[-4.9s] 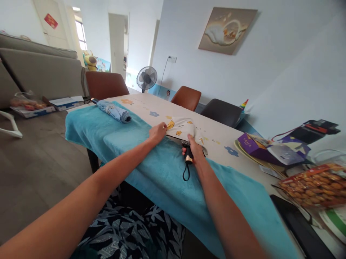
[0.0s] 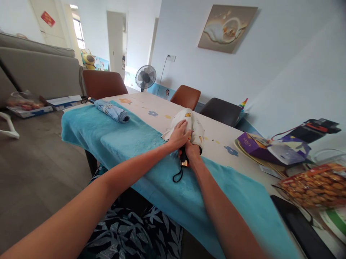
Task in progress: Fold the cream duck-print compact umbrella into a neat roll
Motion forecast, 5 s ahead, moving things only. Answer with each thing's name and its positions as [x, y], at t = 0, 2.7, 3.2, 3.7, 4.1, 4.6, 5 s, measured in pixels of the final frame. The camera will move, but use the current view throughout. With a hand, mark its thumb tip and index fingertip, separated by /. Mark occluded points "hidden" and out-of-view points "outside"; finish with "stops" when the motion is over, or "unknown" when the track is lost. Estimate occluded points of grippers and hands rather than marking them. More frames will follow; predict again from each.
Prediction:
cream duck-print compact umbrella: [188, 133] [181, 135] [180, 134] [185, 138] [185, 137] [180, 135] [182, 136]
left hand: [188, 129]/[188, 121] [203, 151]/[201, 152] [199, 143]/[200, 145] [197, 124]/[197, 123] [194, 113]/[195, 112] [161, 127]/[162, 126] [184, 121]/[178, 118]

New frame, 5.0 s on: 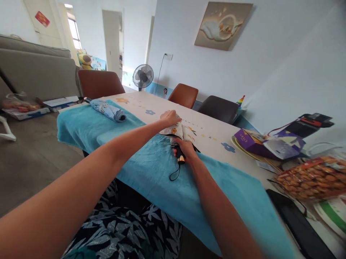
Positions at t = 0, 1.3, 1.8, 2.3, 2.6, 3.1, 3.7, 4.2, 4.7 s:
cream duck-print compact umbrella: [178, 133] [183, 129] [181, 129] [175, 129] [179, 129] [172, 130] [179, 129] [184, 127] [184, 126]
left hand: [181, 118]/[174, 116] [170, 123]/[169, 126] [176, 129]/[175, 128] [175, 127]/[172, 124] [161, 121]/[164, 118] [158, 113]/[165, 117] [168, 119]/[169, 118] [181, 135]/[183, 134] [181, 135]/[183, 135]
right hand: [173, 138]/[175, 141] [181, 133]/[181, 139] [177, 133]/[177, 141] [176, 134]/[172, 144] [177, 132]/[176, 140] [175, 134]/[172, 145] [184, 127]/[176, 138] [192, 126]/[177, 136] unknown

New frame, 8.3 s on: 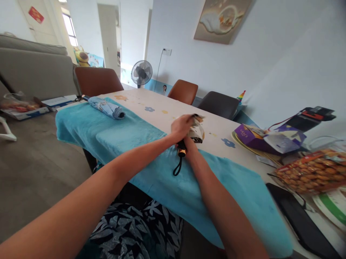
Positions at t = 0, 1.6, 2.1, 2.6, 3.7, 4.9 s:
cream duck-print compact umbrella: [194, 132] [183, 122] [188, 120] [187, 122] [185, 123] [174, 129]
right hand: [177, 132]/[177, 134] [183, 124]/[181, 134] [186, 124]/[186, 132] [190, 124]/[187, 132] [181, 128]/[180, 134] [174, 131]/[172, 138]

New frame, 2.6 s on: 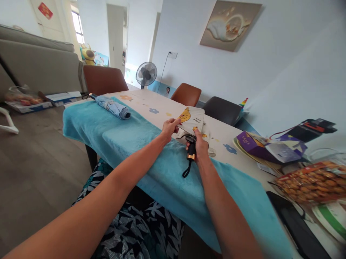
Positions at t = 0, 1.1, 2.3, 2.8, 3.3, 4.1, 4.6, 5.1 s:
cream duck-print compact umbrella: [192, 127] [190, 127] [179, 132] [177, 131] [189, 136] [191, 131] [187, 131] [186, 132]
left hand: [181, 120]/[180, 125] [192, 125]/[191, 120] [181, 122]/[179, 120] [197, 148]/[204, 147] [192, 125]/[194, 127] [180, 127]/[179, 124] [179, 127]/[179, 121] [173, 124]/[175, 126]
right hand: [196, 129]/[191, 136] [186, 132]/[185, 138] [179, 134]/[177, 142] [183, 136]/[180, 139] unknown

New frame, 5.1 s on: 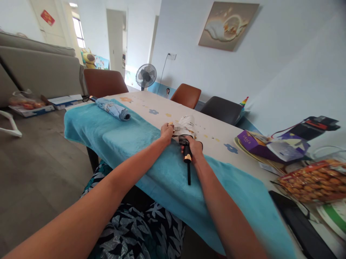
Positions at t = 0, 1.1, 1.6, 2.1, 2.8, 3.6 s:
left hand: [172, 124]/[174, 126] [181, 124]/[180, 132] [178, 125]/[177, 128] stops
right hand: [185, 136]/[184, 140] [184, 136]/[182, 140] [184, 135]/[182, 140] [183, 136]/[182, 141] [183, 134]/[181, 140] [190, 129]/[183, 137]

